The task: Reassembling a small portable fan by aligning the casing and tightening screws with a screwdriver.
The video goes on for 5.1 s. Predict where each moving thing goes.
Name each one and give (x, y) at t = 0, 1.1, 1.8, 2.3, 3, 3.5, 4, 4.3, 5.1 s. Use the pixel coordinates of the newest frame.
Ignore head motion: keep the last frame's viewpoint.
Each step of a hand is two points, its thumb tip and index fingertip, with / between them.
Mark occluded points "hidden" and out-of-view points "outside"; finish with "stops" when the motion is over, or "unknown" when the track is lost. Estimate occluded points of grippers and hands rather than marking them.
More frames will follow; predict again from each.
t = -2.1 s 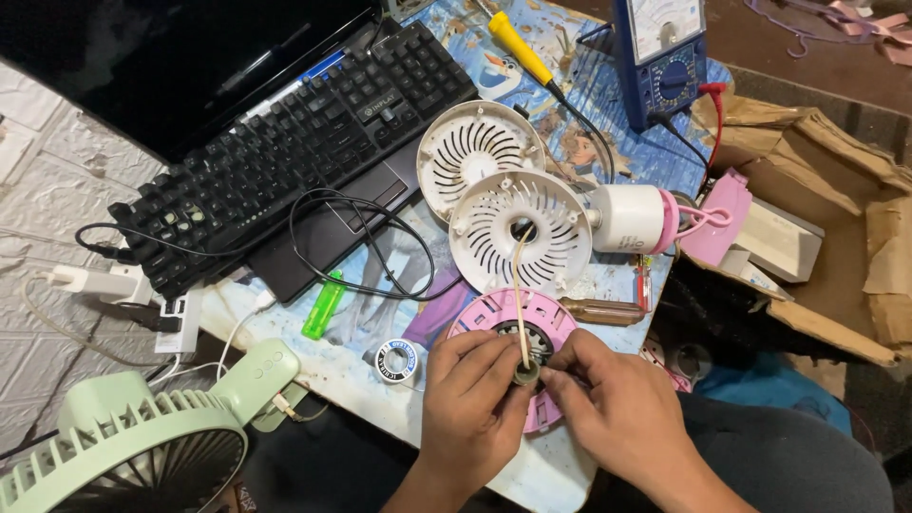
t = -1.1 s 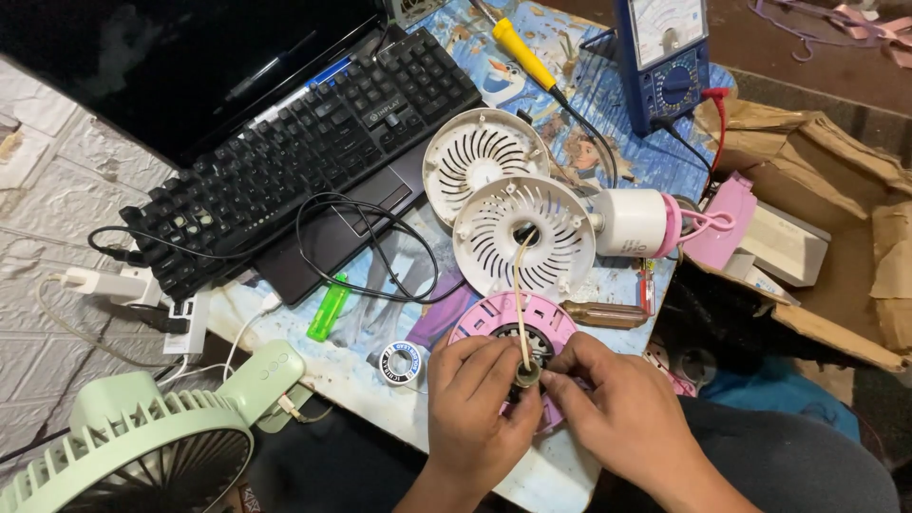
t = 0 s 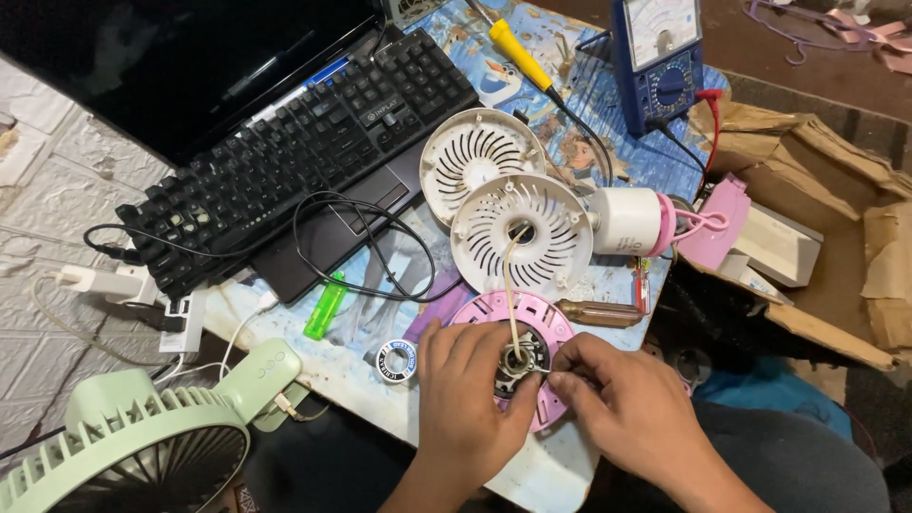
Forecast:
left hand: (537, 377)/(514, 339) (532, 394)/(534, 376) (537, 388)/(538, 376) (533, 393)/(540, 372) (521, 384)/(505, 337) (521, 383)/(506, 341) (519, 383)/(505, 341) (520, 384)/(506, 343) (523, 385)/(511, 349)

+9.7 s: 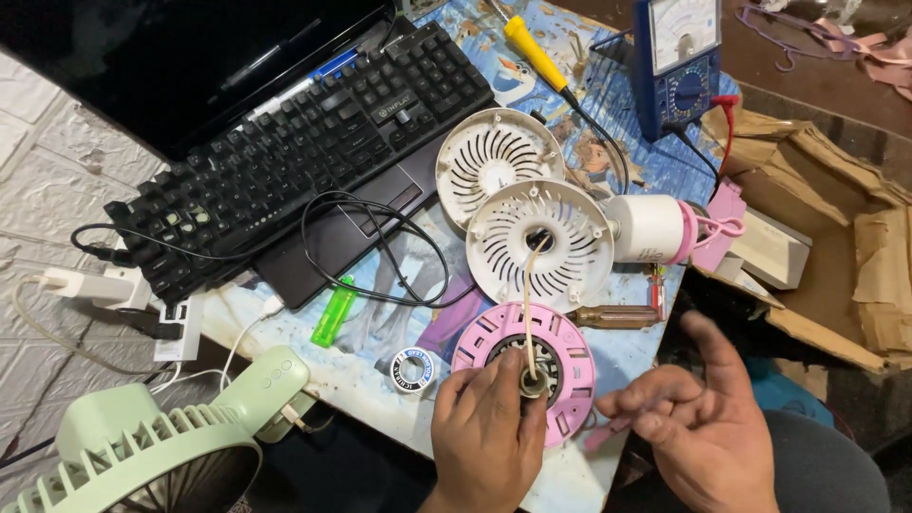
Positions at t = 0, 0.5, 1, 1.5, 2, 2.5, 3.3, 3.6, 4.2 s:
thin pink-handled metal tool: (613, 429) (636, 381) (670, 427) (683, 401) (643, 415) (628, 404) stops
right hand: (643, 421)/(695, 319) (648, 367)/(653, 356) (687, 395)/(642, 381) (643, 389)/(646, 373) (599, 397)/(600, 394) (579, 387)/(581, 381) (568, 386)/(567, 376) stops

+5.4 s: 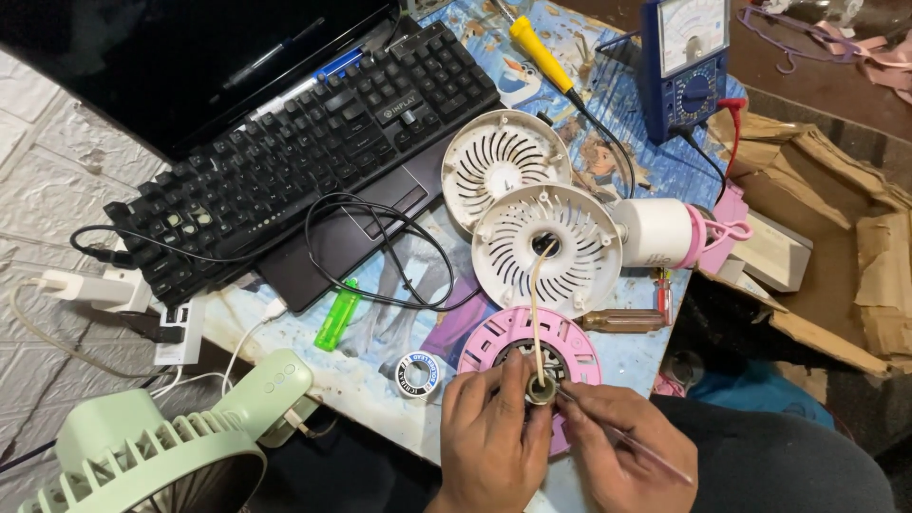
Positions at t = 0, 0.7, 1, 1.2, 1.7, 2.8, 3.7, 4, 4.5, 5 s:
thin pink-handled metal tool: (627, 437) (630, 429) (629, 430) (629, 431) (631, 428) (632, 391) (632, 389) (634, 391) (726, 389) (650, 381)
right hand: (568, 405)/(570, 395) (576, 399)/(580, 396) (575, 403)/(578, 400) (574, 402)/(577, 401) (578, 400)/(579, 396) (590, 387)/(591, 385) (589, 385)/(589, 385) (592, 386)/(591, 385) (682, 385)/(698, 364) (626, 396)/(672, 329)

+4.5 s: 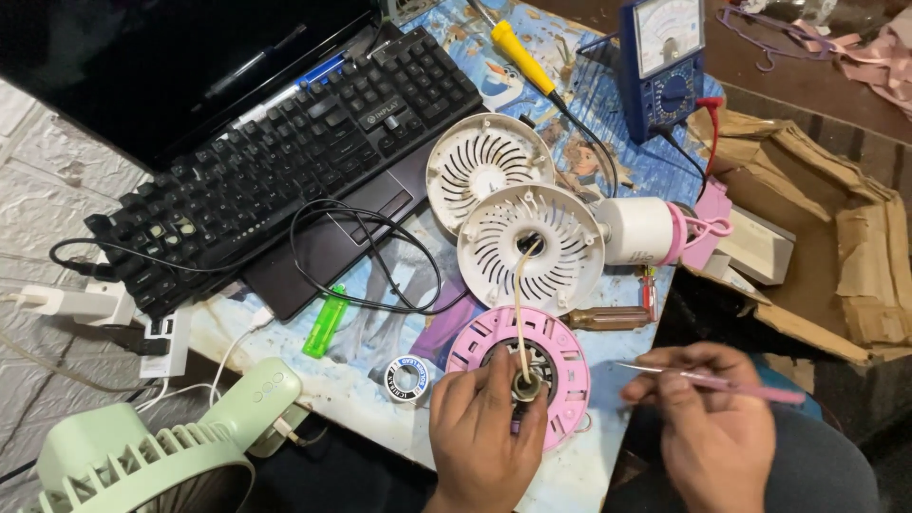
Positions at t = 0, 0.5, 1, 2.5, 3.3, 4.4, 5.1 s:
thin pink-handled metal tool: (710, 382) (635, 375) (605, 377) (608, 348) stops
brown-handled screwdriver: (597, 318) (597, 318) (597, 318) (635, 314) (653, 427) (742, 446) (705, 430)
left hand: (546, 388)/(504, 349) (550, 388)/(511, 352) (550, 388)/(512, 352) (545, 394)/(499, 360) (619, 483)/(563, 372) (698, 459)/(718, 407) (627, 444)/(633, 423)
right hand: (668, 379)/(683, 358) (615, 392)/(658, 325) (611, 403)/(614, 374) (649, 327)/(653, 294) (672, 455)/(646, 420) (739, 475)/(714, 402) (730, 435)/(702, 397)

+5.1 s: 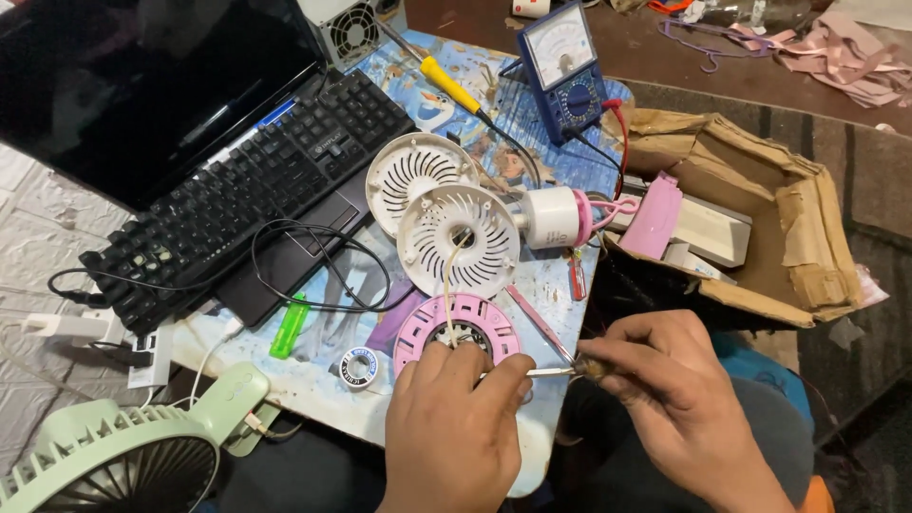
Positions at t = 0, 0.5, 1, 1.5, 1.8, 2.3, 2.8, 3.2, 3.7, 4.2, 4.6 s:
brown-handled screwdriver: (587, 369) (583, 376) (572, 385) (552, 398) (576, 463) (600, 399) (578, 383) (574, 377) (583, 362) (575, 364) (571, 374)
left hand: (518, 386)/(523, 368) (515, 369)/(526, 375) (507, 382)/(511, 401) (533, 392)/(532, 388) (515, 458)/(501, 442) (477, 373)/(412, 321) (472, 363)/(455, 340) (465, 362)/(454, 335) stops
right hand: (607, 371)/(583, 342) (595, 390)/(576, 352) (579, 400)/(562, 374) (553, 415)/(529, 367) (633, 481)/(594, 456) (560, 393)/(531, 383) (532, 380)/(536, 372) (530, 374)/(530, 366) (539, 368)/(533, 355) (533, 367)/(530, 358) (524, 376)/(522, 369)

